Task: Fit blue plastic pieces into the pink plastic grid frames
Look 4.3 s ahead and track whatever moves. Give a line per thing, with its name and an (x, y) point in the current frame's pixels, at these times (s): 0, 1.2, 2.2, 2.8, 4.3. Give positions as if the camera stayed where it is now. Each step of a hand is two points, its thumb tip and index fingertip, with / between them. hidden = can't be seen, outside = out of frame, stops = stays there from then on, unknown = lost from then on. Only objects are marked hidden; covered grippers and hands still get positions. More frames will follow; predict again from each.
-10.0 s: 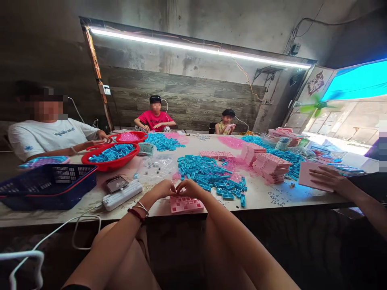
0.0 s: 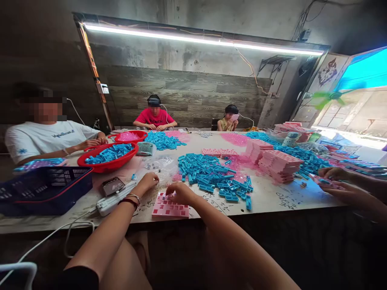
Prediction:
pink plastic grid frame: (171, 207) (179, 206) stops
left hand: (156, 182)/(159, 181) (168, 198)/(169, 197) (166, 197)/(168, 197) stops
right hand: (172, 198)/(167, 196) (182, 198)/(175, 196) (181, 198)/(175, 196) (172, 193)/(169, 191) (168, 197)/(167, 196)

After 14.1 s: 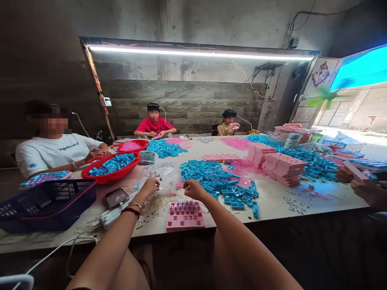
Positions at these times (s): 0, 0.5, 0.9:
left hand: (157, 188)/(160, 186) (167, 197)/(168, 195) (173, 203)/(174, 201)
right hand: (187, 192)/(183, 190) (190, 216)/(185, 213) (187, 203)/(184, 200)

